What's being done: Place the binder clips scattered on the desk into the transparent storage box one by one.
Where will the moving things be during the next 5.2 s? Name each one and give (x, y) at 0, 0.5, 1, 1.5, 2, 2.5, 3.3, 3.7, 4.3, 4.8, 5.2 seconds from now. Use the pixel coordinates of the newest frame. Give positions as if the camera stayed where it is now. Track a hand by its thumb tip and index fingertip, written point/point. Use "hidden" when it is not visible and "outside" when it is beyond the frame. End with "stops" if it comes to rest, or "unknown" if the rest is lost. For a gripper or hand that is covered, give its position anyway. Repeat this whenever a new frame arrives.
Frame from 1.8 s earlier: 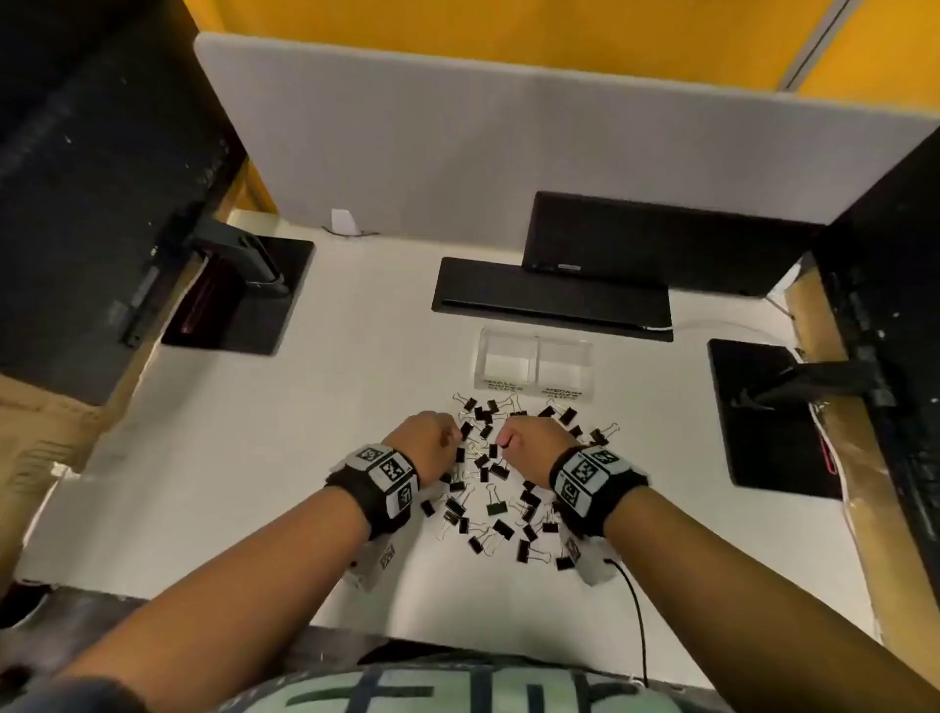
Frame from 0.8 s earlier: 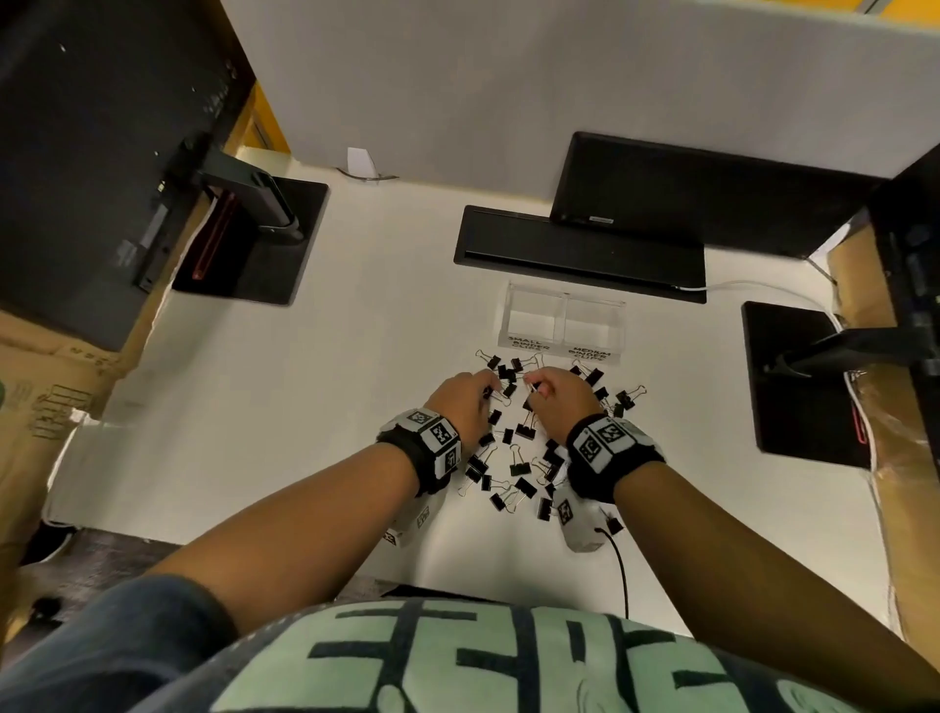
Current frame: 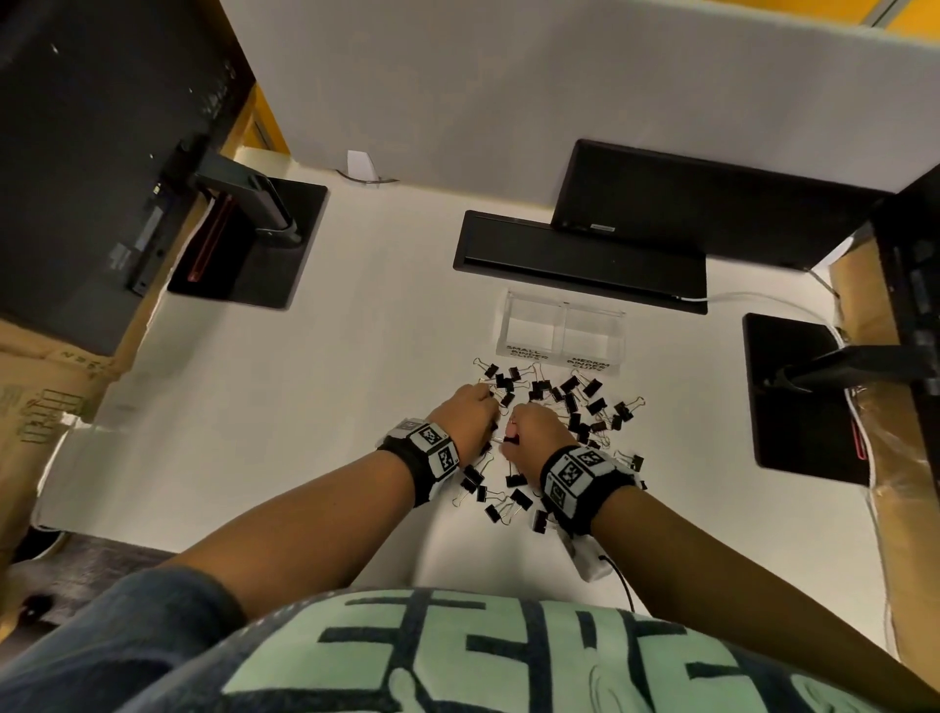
small black binder clip: (508, 440) (549, 312) (540, 318) (532, 324) (525, 328) (525, 328) (525, 328) (525, 328) hidden hidden hidden
small black binder clip: hidden hidden (485, 328) (500, 331) (514, 333) (514, 333) (514, 333) (514, 333) hidden hidden hidden
small black binder clip: hidden hidden hidden (503, 384) (503, 384) (503, 384) (519, 389) (554, 307) hidden hidden hidden
small black binder clip: hidden hidden hidden (497, 372) (497, 372) (484, 377) (494, 386) (506, 353) (524, 304) (515, 337) hidden
left hand: (484, 419)/(492, 413) (489, 427)/(492, 418) (504, 327)/(502, 326) (529, 327)/(536, 320) (474, 361)/(481, 356) (482, 381)/(477, 366) (486, 395)/(494, 379) (480, 387)/(488, 383) (524, 309)/(535, 310) (503, 335)/(513, 331) (463, 399)/(477, 383)
right hand: (507, 440)/(512, 436) (545, 315)/(543, 311) (543, 337)/(522, 340) (532, 392)/(520, 382) (520, 394)/(519, 381) (515, 388)/(505, 381) (525, 392)/(514, 382) (556, 310)/(544, 311) (568, 361)/(550, 364) (538, 406)/(532, 394) (535, 389)/(523, 390)

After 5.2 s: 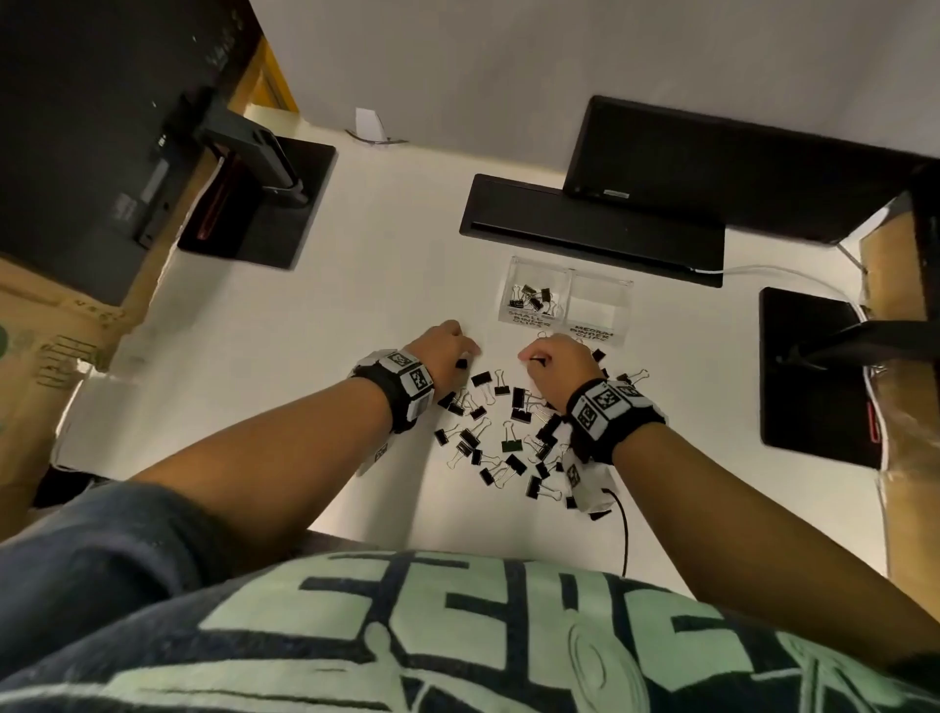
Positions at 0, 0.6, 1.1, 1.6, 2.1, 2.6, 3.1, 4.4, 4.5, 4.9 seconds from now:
small black binder clip: hidden (504, 390) (504, 376) (529, 283) hidden hidden hidden hidden hidden hidden
small black binder clip: (461, 363) (439, 363) (447, 391) (441, 377) (457, 393) (444, 372) (437, 400) (469, 366) (480, 338) hidden
left hand: (462, 364)/(477, 349) (440, 369)/(450, 360) (438, 389)/(449, 388) (434, 376)/(442, 366) (466, 401)/(460, 389) (452, 371)/(451, 375) (433, 389)/(451, 396) (474, 381)/(468, 377) (494, 351)/(487, 343) (531, 288)/(527, 284)
right hand: (535, 356)/(522, 357) (501, 390)/(499, 379) (510, 376)/(502, 365) (544, 279)/(531, 274) (500, 360)/(487, 358) (475, 415)/(482, 408) (492, 410)/(483, 398) (503, 439)/(501, 439) (509, 437)/(504, 434) (557, 374)/(542, 371)

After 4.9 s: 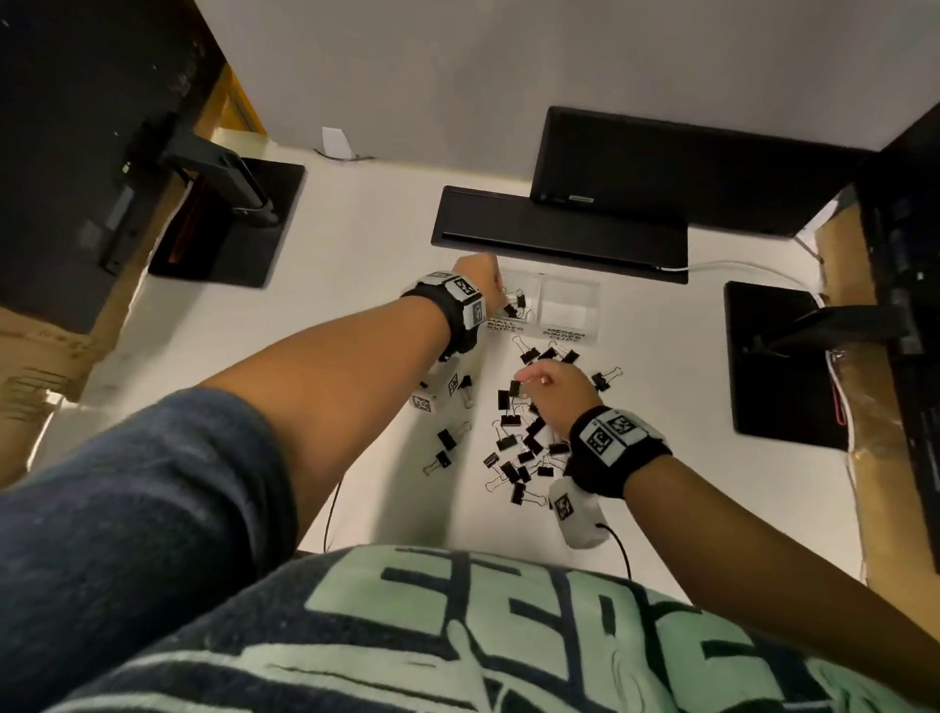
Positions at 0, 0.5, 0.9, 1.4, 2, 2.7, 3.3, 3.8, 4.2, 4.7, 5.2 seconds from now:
black binder clip: hidden hidden hidden hidden (450, 438) (541, 427) hidden hidden hidden hidden hidden
left hand: (501, 294)/(498, 290) (498, 295)/(514, 272) (463, 372)/(477, 368) (450, 470)/(447, 449) (429, 416)/(428, 401) (528, 465)/(520, 455) (521, 464)/(518, 448) (526, 459)/(515, 438) (506, 444)/(494, 434) (479, 458)/(485, 444) (472, 454)/(481, 437)
right hand: (531, 377)/(517, 375) (540, 281)/(531, 290) (516, 292)/(501, 278) (493, 450)/(480, 451) (494, 442)/(476, 435) (559, 413)/(551, 418) (540, 465)/(551, 456) (546, 452)/(555, 452) (537, 450)/(539, 440) (548, 458)/(551, 449) (545, 430)/(543, 437)

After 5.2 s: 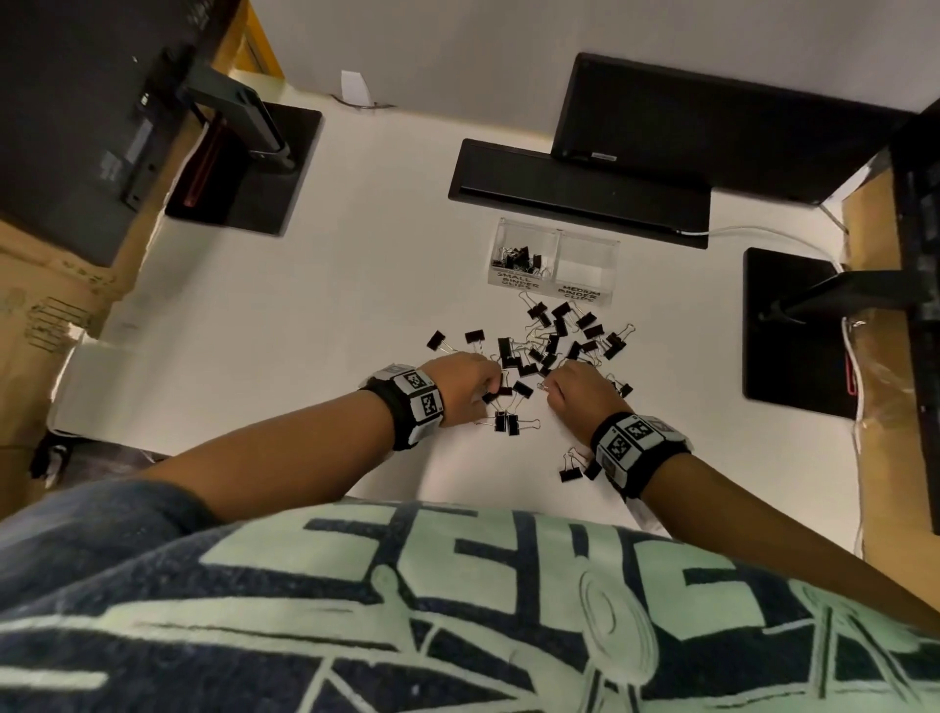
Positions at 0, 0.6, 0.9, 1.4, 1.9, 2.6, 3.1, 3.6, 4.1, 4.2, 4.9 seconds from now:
small black binder clip: hidden (578, 276) (535, 234) hidden hidden hidden hidden hidden hidden hidden hidden
small black binder clip: hidden hidden hidden hidden hidden (610, 398) (635, 384) hidden hidden hidden hidden
left hand: (482, 406)/(491, 390) (494, 379)/(486, 381) (481, 320)/(473, 333) (518, 227)/(517, 231) (546, 289)/(553, 280) (491, 365)/(514, 361) (480, 385)/(496, 381) (491, 378)/(494, 372) (519, 378)/(535, 366) (520, 377)/(531, 368) (471, 234)/(483, 242)
right hand: (556, 385)/(553, 393) (563, 255)/(557, 259) (538, 243)/(520, 230) (601, 286)/(577, 289) (623, 387)/(611, 374) (608, 404)/(605, 387) (636, 375)/(631, 357) (596, 399)/(599, 384) (609, 354)/(605, 354) (609, 324)/(600, 328) (551, 249)/(519, 233)

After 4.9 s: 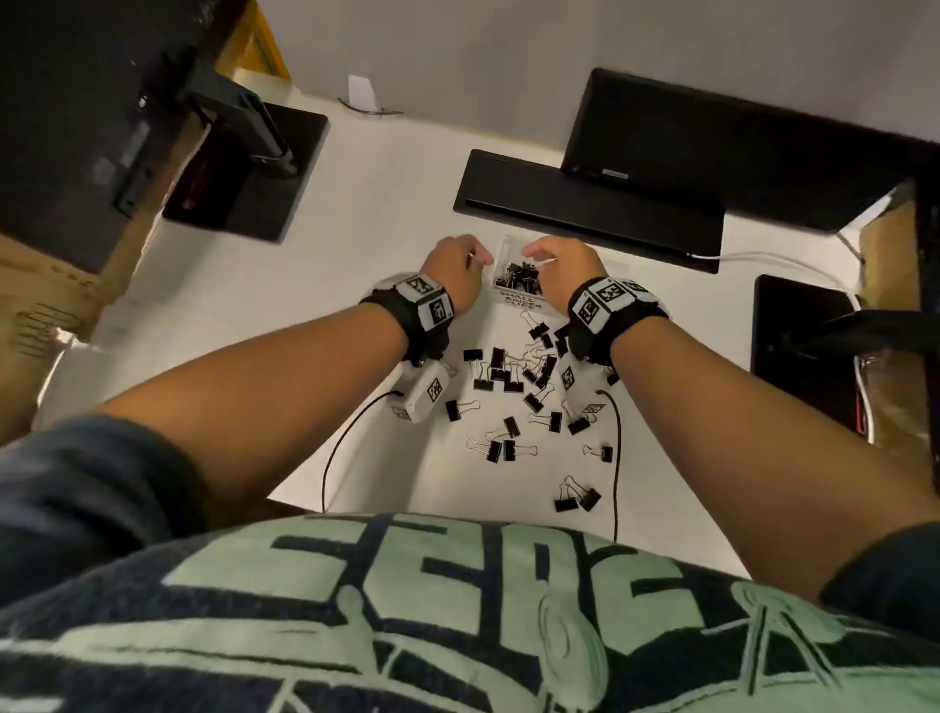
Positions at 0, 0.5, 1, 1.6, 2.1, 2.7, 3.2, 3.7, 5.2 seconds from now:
black binder clip: hidden hidden hidden (476, 353) (456, 339) stops
small black binder clip: hidden hidden hidden (572, 375) (608, 380) (651, 385) hidden hidden hidden
left hand: (474, 253)/(487, 260) (521, 280)/(537, 272) (496, 356)/(502, 345) (482, 362)/(483, 345) (434, 325)/(455, 323) (529, 382)/(551, 369) (524, 361)/(539, 344) (517, 368)/(510, 366) (586, 375)/(605, 362)
right hand: (556, 271)/(524, 253) (590, 348)/(567, 347) (552, 386)/(549, 374) (570, 344)/(566, 368) (530, 378)/(533, 369) (652, 373)/(643, 373) (602, 362)/(604, 377) (561, 282)/(548, 276) (638, 386)/(631, 367)

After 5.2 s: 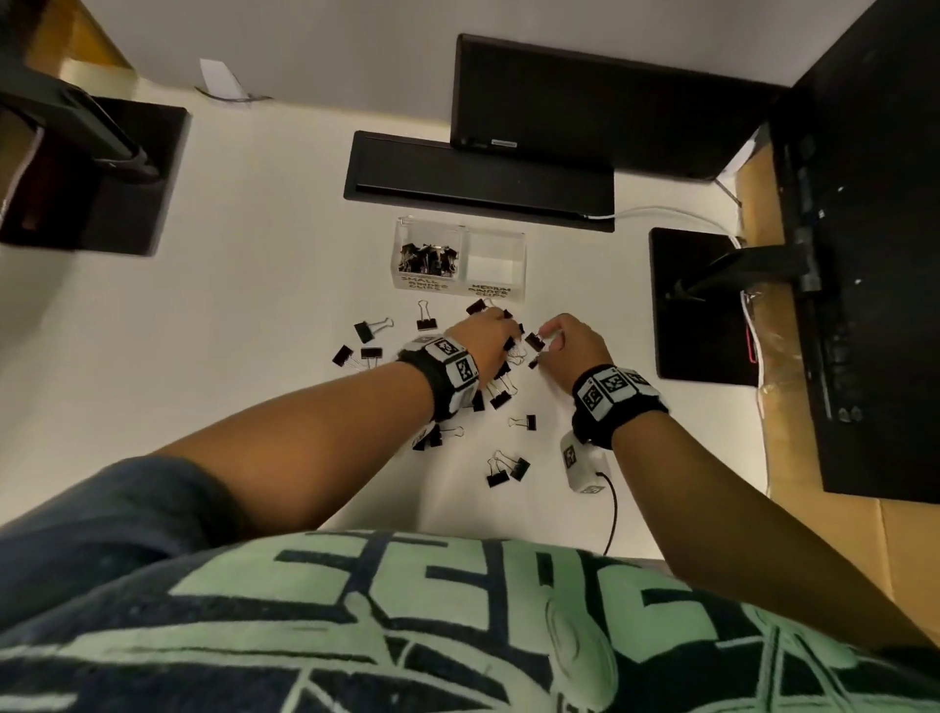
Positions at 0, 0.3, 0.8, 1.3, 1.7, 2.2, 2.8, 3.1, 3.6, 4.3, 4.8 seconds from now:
small black binder clip: (530, 422) (530, 422) (530, 422) (530, 422) (523, 424) (545, 405) hidden hidden hidden hidden hidden
small black binder clip: hidden (526, 353) (531, 362) (547, 378) hidden hidden hidden hidden hidden hidden hidden
small black binder clip: hidden hidden hidden hidden hidden hidden (318, 319) (343, 271) hidden hidden hidden
left hand: (500, 348)/(517, 334) (489, 351)/(497, 335) (447, 322)/(453, 323) (470, 376)/(467, 385) (481, 446)/(477, 441) (414, 386)/(414, 387) (322, 325)/(330, 310) (342, 272)/(354, 264) (414, 257)/(432, 244) (386, 387)/(394, 368) (399, 378)/(397, 362)
right hand: (551, 352)/(543, 334) (538, 354)/(522, 347) (528, 362)/(521, 362) (549, 367)/(536, 367) (523, 421)/(533, 408) (529, 411)/(533, 411) (437, 246)/(419, 252) (431, 252)/(409, 244) (491, 301)/(471, 304) (475, 368)/(467, 360) (442, 364)/(434, 364)

